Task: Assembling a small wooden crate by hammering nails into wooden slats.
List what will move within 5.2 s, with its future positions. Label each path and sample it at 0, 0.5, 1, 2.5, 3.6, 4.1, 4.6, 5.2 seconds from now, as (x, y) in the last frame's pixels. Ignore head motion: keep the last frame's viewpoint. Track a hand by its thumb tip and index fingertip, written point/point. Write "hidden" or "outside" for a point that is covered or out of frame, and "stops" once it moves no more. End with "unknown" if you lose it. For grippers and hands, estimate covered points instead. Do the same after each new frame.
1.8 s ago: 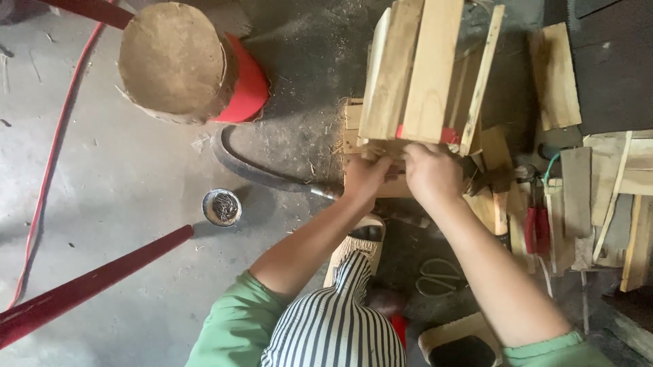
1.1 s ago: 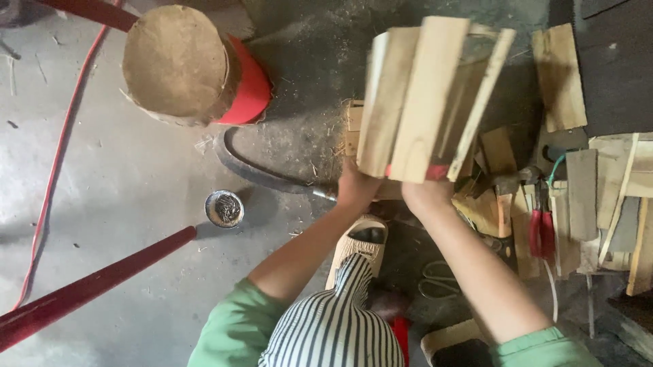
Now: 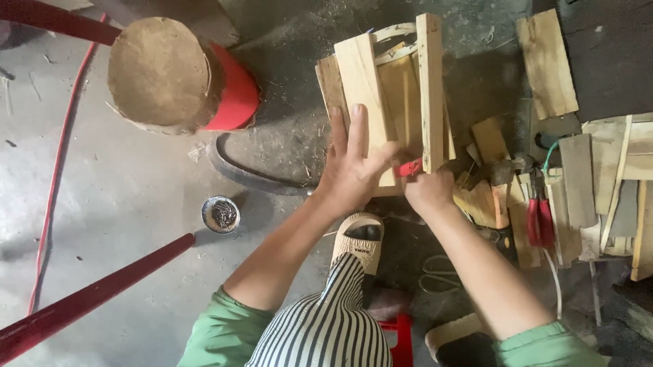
left hand: (385, 158)/(402, 144) (379, 157)/(398, 144) (380, 160)/(393, 149) (375, 164)/(387, 153) stops
right hand: (405, 171)/(410, 175) (397, 169)/(419, 161) (389, 167)/(419, 163) (394, 168)/(408, 176) (396, 164)/(406, 172) (397, 159)/(405, 170) (391, 163)/(402, 171) (490, 217)/(501, 213)

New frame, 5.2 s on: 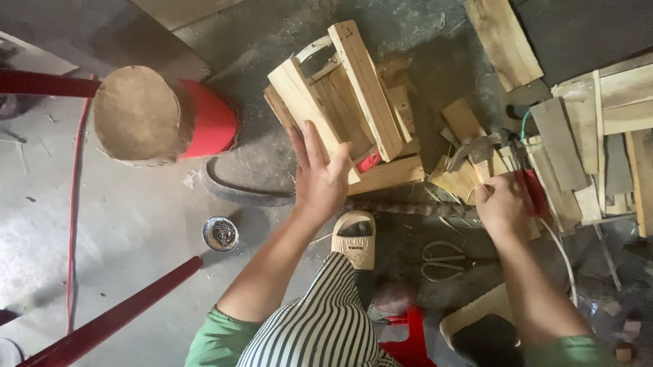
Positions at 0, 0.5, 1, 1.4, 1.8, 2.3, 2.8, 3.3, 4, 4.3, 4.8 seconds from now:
claw hammer: (490, 189) (491, 182) (494, 199) (416, 203) (410, 193) (423, 194) (487, 179) stops
left hand: (344, 160)/(347, 147) (328, 159)/(350, 139) (332, 159)/(345, 144) (345, 157)/(346, 148) (349, 158)/(347, 148) (348, 160)/(347, 149) (343, 159)/(345, 149) stops
right hand: (476, 194)/(488, 188) (487, 181)/(497, 182) (489, 190)/(487, 193) (402, 204)/(404, 200) (397, 198)/(404, 197) (410, 203)/(417, 204) (479, 176)/(491, 171) (435, 168)/(435, 162) (363, 156)/(367, 167) (360, 151)/(369, 165) (362, 150)/(369, 165)

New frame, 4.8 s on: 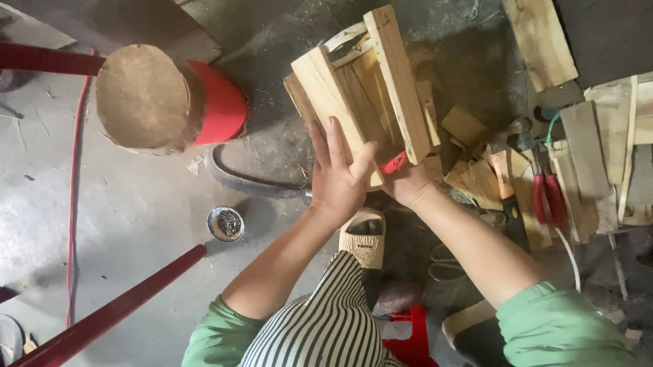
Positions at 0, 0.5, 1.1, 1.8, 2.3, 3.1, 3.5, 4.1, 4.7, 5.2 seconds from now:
round wooden slat frame: (363, 98) (355, 98) (357, 102) (355, 101) (365, 86) (370, 70) (371, 69) (364, 81) (365, 87) (367, 90)
left hand: (365, 155)/(372, 146) (357, 183)/(361, 138) (358, 215)/(345, 204) (345, 171)/(323, 151) (339, 156)/(308, 139) (348, 139)/(342, 134) (340, 144)/(339, 136) (363, 165)/(360, 161) (362, 162)/(363, 166) (378, 190)/(368, 186)
right hand: (382, 150)/(389, 165) (417, 172)/(421, 169) (421, 162)/(421, 107) (417, 156)/(422, 108) (403, 139)/(429, 105) (406, 133)/(429, 120) (406, 128)/(429, 116) (413, 148)/(429, 121) (413, 157)/(432, 129) (410, 158)/(435, 132)

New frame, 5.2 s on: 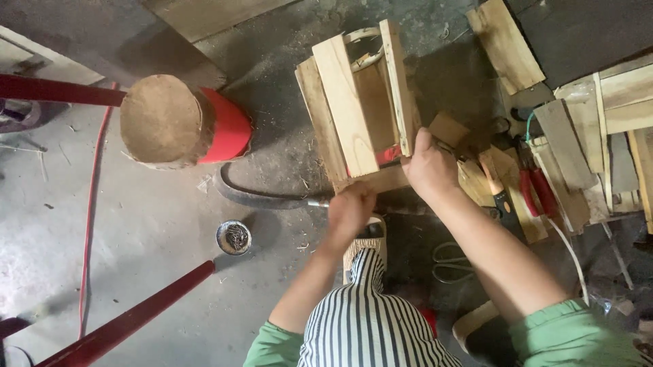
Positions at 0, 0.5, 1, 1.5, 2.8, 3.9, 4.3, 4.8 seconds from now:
claw hammer: (497, 188) (497, 188) (497, 188) (497, 188) (497, 188) (513, 171) (450, 212) (421, 208)
left hand: (376, 195)/(366, 193) (365, 190)/(365, 194) (364, 196)/(366, 202) (365, 193)/(366, 201) (363, 194)/(364, 202) (359, 205)/(361, 207) (366, 196)/(364, 204) (367, 197)/(365, 203)
right hand: (401, 161)/(421, 137) (407, 162)/(422, 137) (390, 186)/(388, 176) (379, 185)/(380, 186) (378, 176)/(388, 181) (507, 167)/(511, 176) (444, 217)/(452, 217) (416, 210)/(419, 198)

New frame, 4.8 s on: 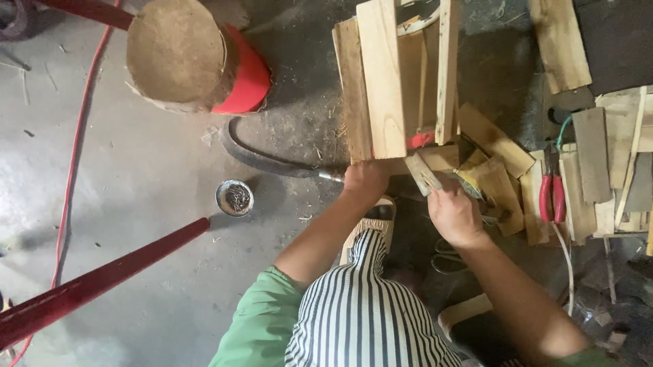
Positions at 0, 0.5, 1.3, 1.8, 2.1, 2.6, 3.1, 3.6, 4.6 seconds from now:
claw hammer: (441, 194) (436, 193) (448, 185) (444, 194) (435, 191) (454, 197) (509, 188) stops
right hand: (430, 195)/(435, 183) (426, 190)/(434, 177) (429, 186)/(439, 181) (435, 194)/(441, 189) (427, 189)/(436, 178) (442, 198)/(450, 190) (499, 189)/(513, 179) (499, 183)/(513, 177) (392, 156)/(400, 161)

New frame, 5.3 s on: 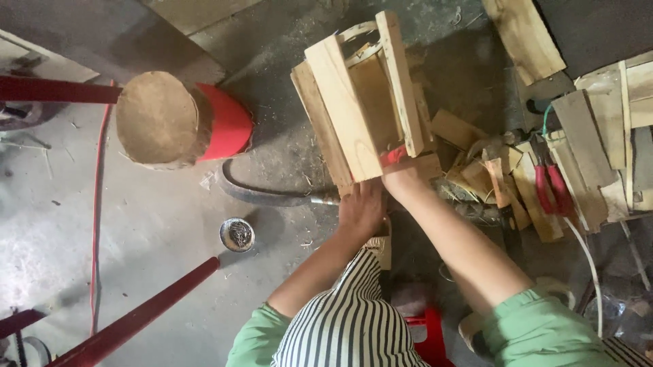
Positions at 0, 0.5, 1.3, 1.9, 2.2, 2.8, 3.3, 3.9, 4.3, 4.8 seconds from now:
claw hammer: (500, 194) (500, 194) (501, 188) (437, 209) (417, 201) (465, 197) (493, 193) (481, 196) stops
left hand: (382, 199)/(377, 187) (376, 195)/(373, 193) (378, 192)/(371, 196) (375, 193)/(374, 186) (372, 189)/(374, 188) (375, 195)/(373, 187) (375, 196)/(372, 182) (373, 196)/(370, 190) (370, 194)/(367, 177) (364, 198)/(371, 190)
right hand: (379, 173)/(389, 175) (384, 175)/(390, 174) (491, 187)/(504, 176) (434, 220)/(438, 209) (413, 202)/(411, 188) (463, 209)/(471, 198) (488, 189)/(497, 181) (467, 173)/(483, 166) (381, 177)/(388, 178) (374, 175)/(388, 185)

